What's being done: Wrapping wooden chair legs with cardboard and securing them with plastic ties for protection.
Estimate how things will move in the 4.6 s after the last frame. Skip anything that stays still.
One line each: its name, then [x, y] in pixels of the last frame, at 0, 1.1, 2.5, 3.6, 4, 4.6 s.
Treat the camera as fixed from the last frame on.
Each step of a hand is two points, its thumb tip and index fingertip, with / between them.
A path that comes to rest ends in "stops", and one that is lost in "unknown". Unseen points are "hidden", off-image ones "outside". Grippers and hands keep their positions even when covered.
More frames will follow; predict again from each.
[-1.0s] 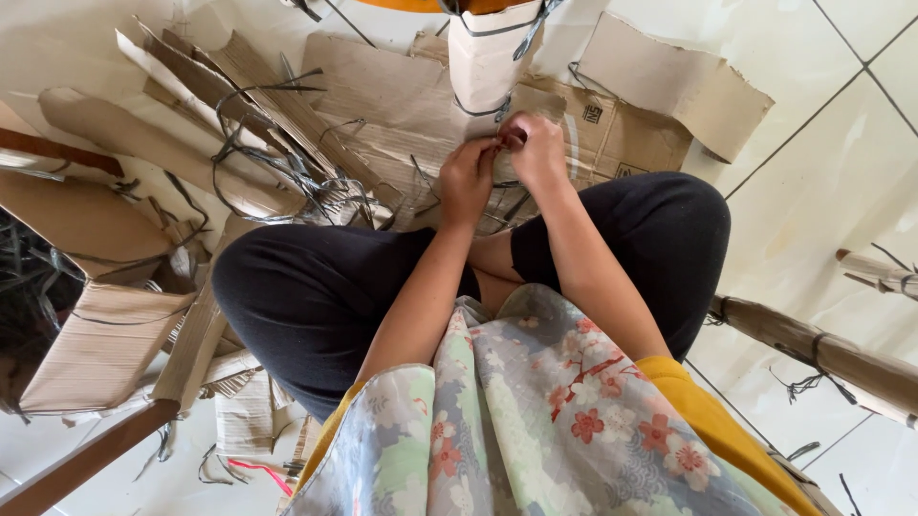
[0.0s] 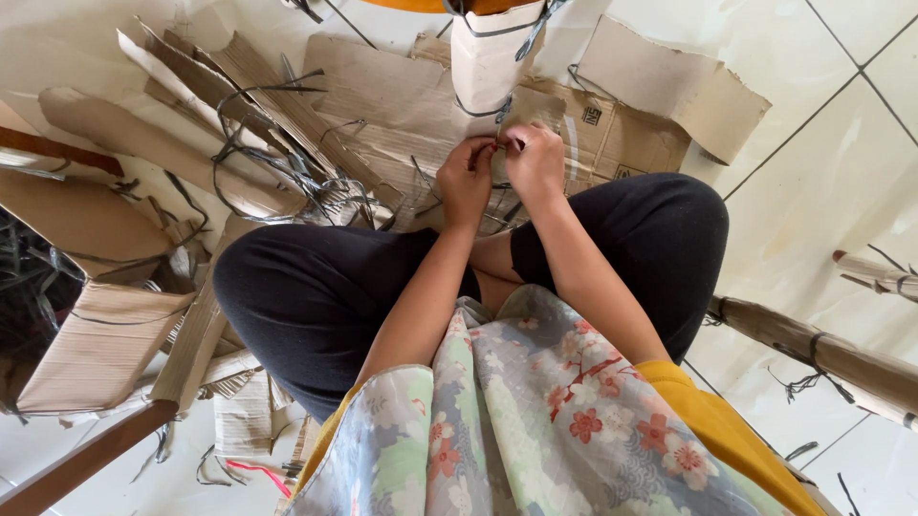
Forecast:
left hand: [487, 147]/[492, 141] [489, 150]/[496, 138] [486, 155]/[461, 141] [492, 149]/[462, 140] [488, 156]/[460, 141] [487, 153]/[474, 153]
right hand: [509, 138]/[499, 142] [505, 146]/[498, 140] [494, 146]/[495, 150] [493, 153]/[494, 153] stops

